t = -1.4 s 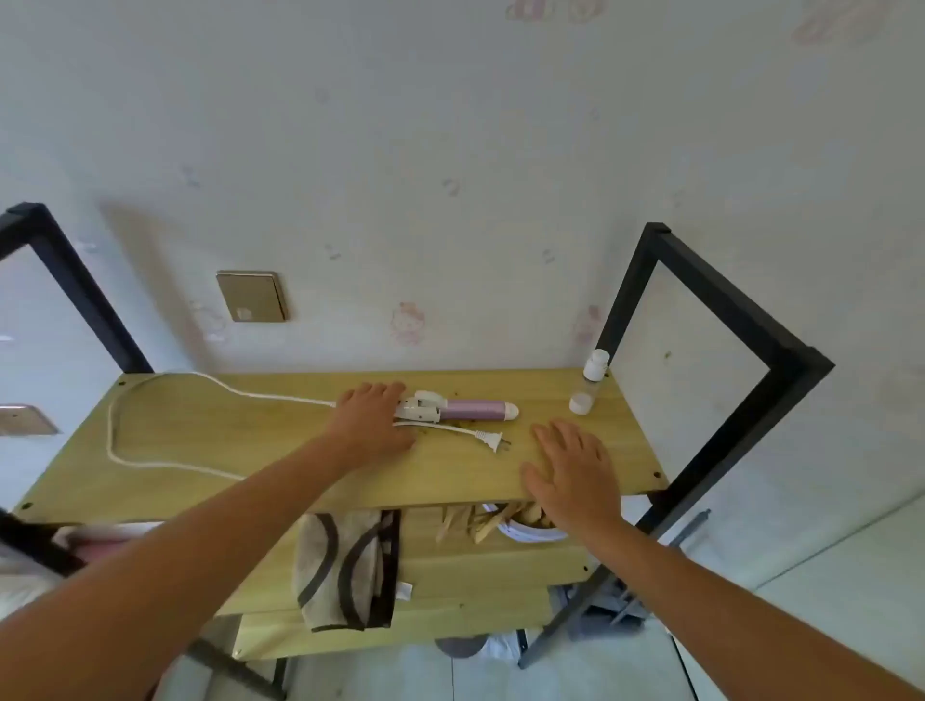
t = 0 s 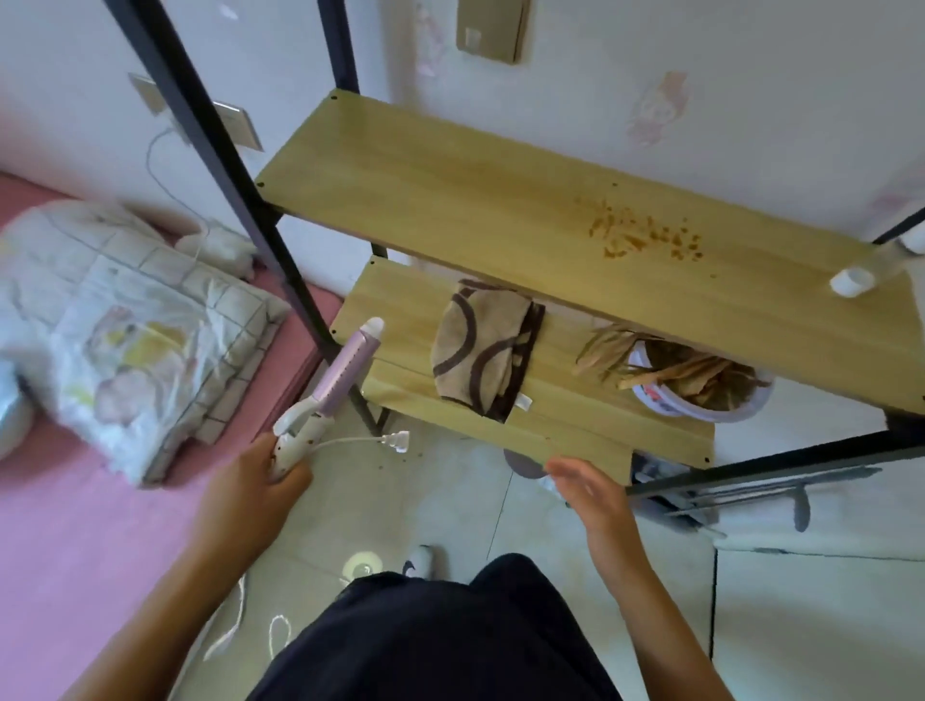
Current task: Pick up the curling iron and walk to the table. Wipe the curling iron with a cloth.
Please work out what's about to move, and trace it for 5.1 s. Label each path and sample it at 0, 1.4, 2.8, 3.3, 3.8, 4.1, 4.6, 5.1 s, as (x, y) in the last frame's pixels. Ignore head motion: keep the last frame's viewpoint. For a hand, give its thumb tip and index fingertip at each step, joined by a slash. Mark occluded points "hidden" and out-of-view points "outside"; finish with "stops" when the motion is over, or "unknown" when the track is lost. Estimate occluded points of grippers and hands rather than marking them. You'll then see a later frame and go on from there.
pink and white curling iron: (315, 413) outside hidden hidden hidden hidden hidden hidden
left hand: (299, 471)/(286, 477) outside unknown
right hand: (556, 479)/(542, 465) outside unknown

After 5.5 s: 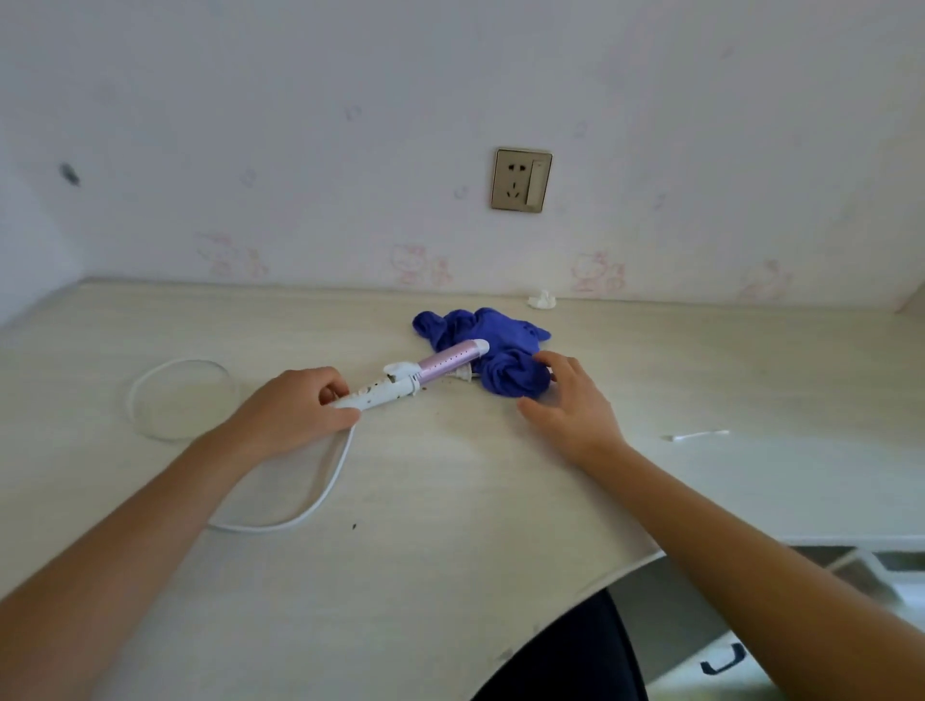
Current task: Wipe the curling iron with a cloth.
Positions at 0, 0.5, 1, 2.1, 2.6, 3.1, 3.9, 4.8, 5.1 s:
pink and white curling iron: (406, 380) (414, 372) (423, 297) (411, 270) (409, 242) (414, 229) (420, 252) (408, 245) (394, 242)
dark blue cloth: (499, 347) (508, 353) (517, 347) (436, 329) (431, 316) (437, 302) (450, 290) (425, 312) (415, 323)
left hand: (354, 416)/(345, 405) (360, 406)/(348, 406) (396, 352)/(383, 354) (397, 324)/(413, 319) (401, 298)/(411, 293) (386, 265)/(400, 300) (399, 269)/(421, 303) (388, 286)/(395, 309) (381, 270)/(408, 282)
right hand: (524, 401)/(534, 357) (527, 372)/(521, 358) (517, 295)/(533, 277) (423, 303)/(419, 284) (416, 292)/(411, 273) (425, 278)/(421, 254) (445, 247)/(446, 226) (419, 279)/(411, 255) (406, 305)/(393, 280)

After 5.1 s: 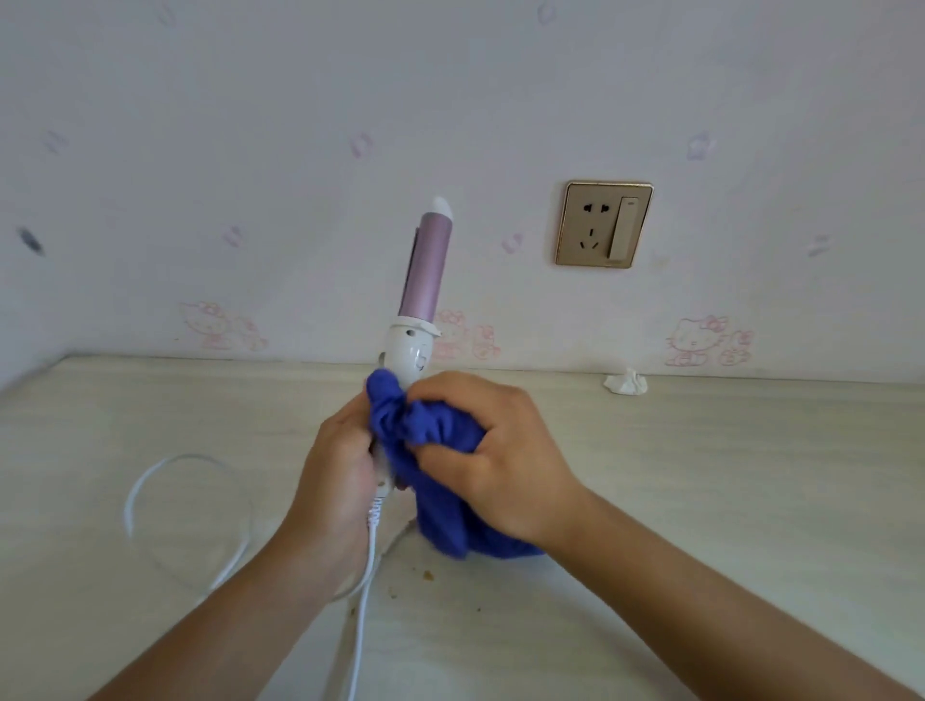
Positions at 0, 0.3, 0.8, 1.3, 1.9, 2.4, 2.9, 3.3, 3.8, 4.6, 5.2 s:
pink and white curling iron: (410, 344) (424, 342) (436, 374) (436, 355) (421, 352) (418, 351) (404, 356) (406, 364) (393, 371) (375, 391) (400, 387)
dark blue cloth: (442, 471) (467, 436) (487, 430) (486, 427) (459, 452) (461, 446) (454, 458) (454, 444) (443, 457) (430, 483) (454, 462)
left hand: (391, 386)/(430, 414) (406, 390)/(433, 427) (408, 395)/(436, 444) (407, 379)/(428, 452) (404, 391)/(415, 438) (410, 388)/(443, 407) (400, 398)/(432, 402) (392, 401)/(409, 442) (389, 388)/(437, 395) (348, 376)/(408, 417) (363, 369)/(420, 424)
right hand: (428, 445)/(406, 412) (462, 388)/(446, 357) (484, 368)/(466, 335) (487, 369)/(471, 339) (460, 411)/(441, 376) (460, 407)/(441, 376) (452, 418)/(432, 388) (454, 387)/(440, 355) (440, 411)/(417, 377) (437, 439)/(413, 412) (454, 412)/(429, 382)

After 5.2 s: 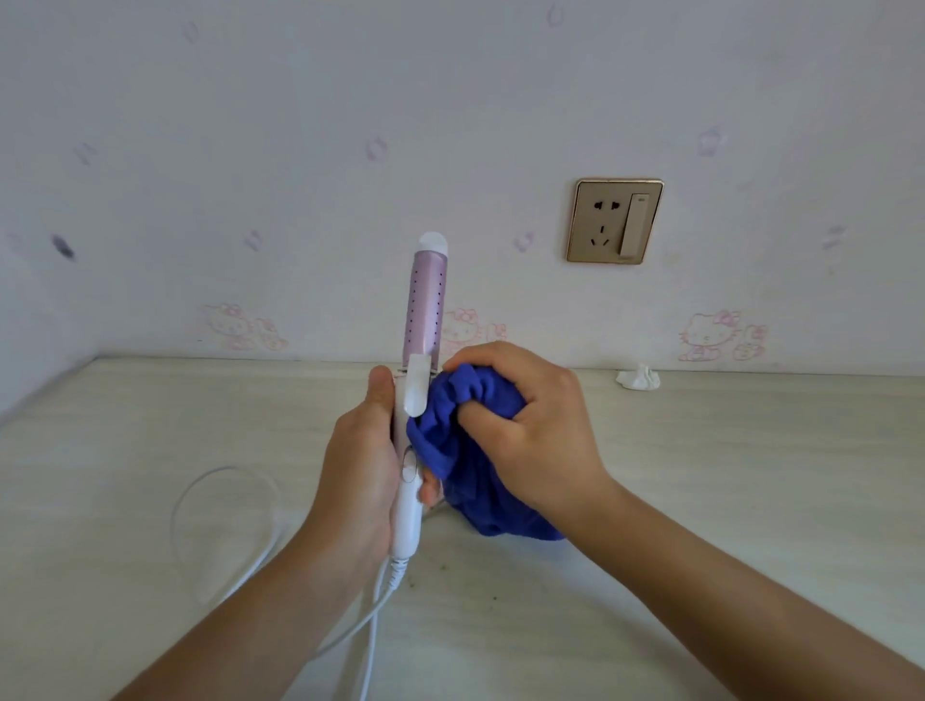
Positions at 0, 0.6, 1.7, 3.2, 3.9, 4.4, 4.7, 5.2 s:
pink and white curling iron: (416, 383) (438, 391) (450, 398) (448, 411) (450, 416) (447, 419) (445, 416) (439, 409)
dark blue cloth: (470, 454) (488, 456) (503, 445) (504, 436) (538, 419) (536, 413) (523, 427) (514, 431)
left hand: (380, 366)/(436, 419) (441, 402)/(444, 433) (452, 406)/(447, 453) (422, 393)/(451, 391) (465, 430)/(468, 403) (472, 431)/(462, 409) (472, 428)/(459, 403) (450, 408)/(459, 404)
right hand: (469, 406)/(444, 377) (443, 398)/(440, 360) (473, 380)/(462, 348) (485, 366)/(475, 339) (511, 344)/(503, 321) (513, 339)/(508, 314) (498, 349)/(491, 320) (494, 356)/(486, 335)

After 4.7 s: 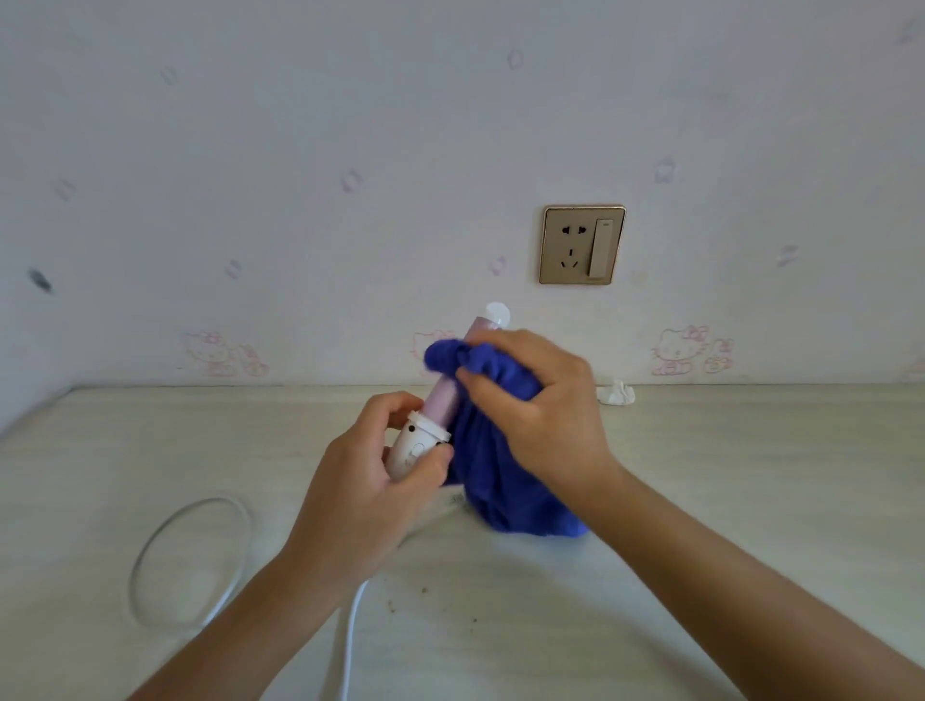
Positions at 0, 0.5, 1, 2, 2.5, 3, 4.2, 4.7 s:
pink and white curling iron: (421, 439) (415, 432) (417, 435) (424, 443) (423, 438) (433, 434) (432, 432) (446, 441)
dark blue cloth: (496, 448) (488, 453) (486, 455) (505, 441) (508, 430) (524, 430) (507, 460) (517, 448)
left hand: (447, 450)/(434, 426) (425, 431)/(435, 427) (411, 424)/(422, 442) (413, 426)/(427, 464) (448, 458)/(430, 479) (428, 428)/(440, 472) (417, 431)/(446, 464) (434, 451)/(462, 469)
right hand: (470, 372)/(461, 345) (467, 379)/(458, 359) (469, 380)/(458, 357) (488, 366)/(479, 341) (494, 356)/(486, 327) (512, 342)/(506, 322) (466, 393)/(460, 372) (489, 369)/(481, 348)

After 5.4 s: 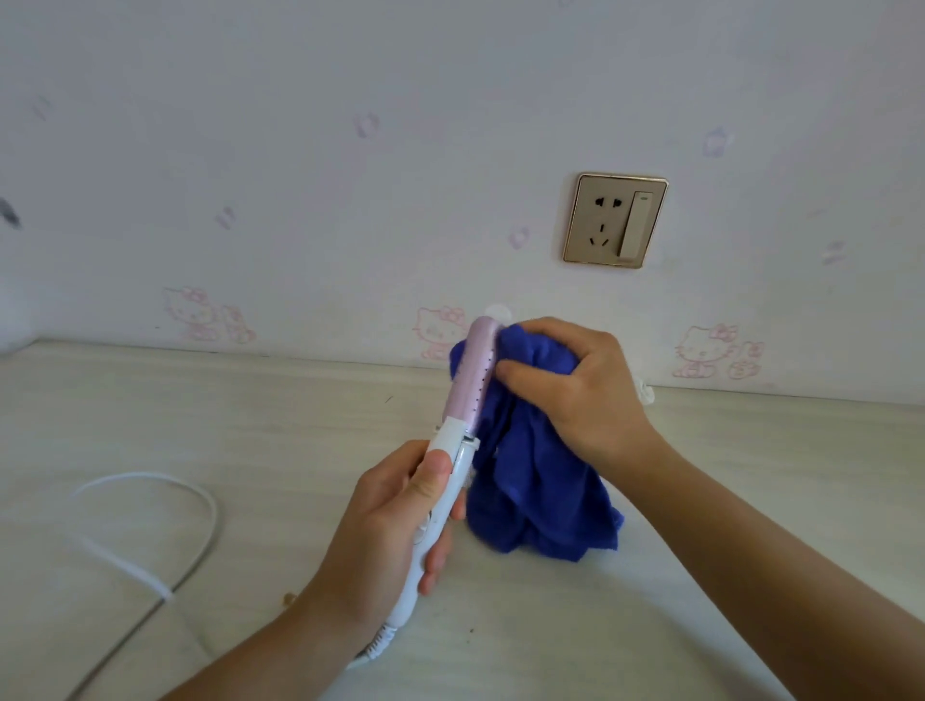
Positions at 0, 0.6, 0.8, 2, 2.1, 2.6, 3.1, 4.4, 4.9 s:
pink and white curling iron: (454, 444) (462, 449) (437, 440) (426, 436) (417, 434) (449, 440) (456, 444) (480, 448) (401, 375)
dark blue cloth: (529, 448) (548, 429) (529, 472) (517, 468) (495, 473) (535, 435) (541, 421) (570, 407) (550, 418)
left hand: (445, 456)/(470, 484) (455, 463)/(476, 487) (434, 455)/(455, 481) (431, 449)/(442, 473) (422, 445)/(437, 476) (448, 464)/(458, 475) (450, 467)/(462, 476) (473, 474)/(483, 481) (379, 365)/(450, 404)
right hand: (502, 366)/(496, 345) (532, 342)/(530, 326) (479, 401)/(469, 388) (470, 408)/(458, 357) (454, 418)/(446, 367) (510, 350)/(511, 335) (522, 337)/(532, 328) (584, 307)/(590, 309) (549, 324)/(557, 323)

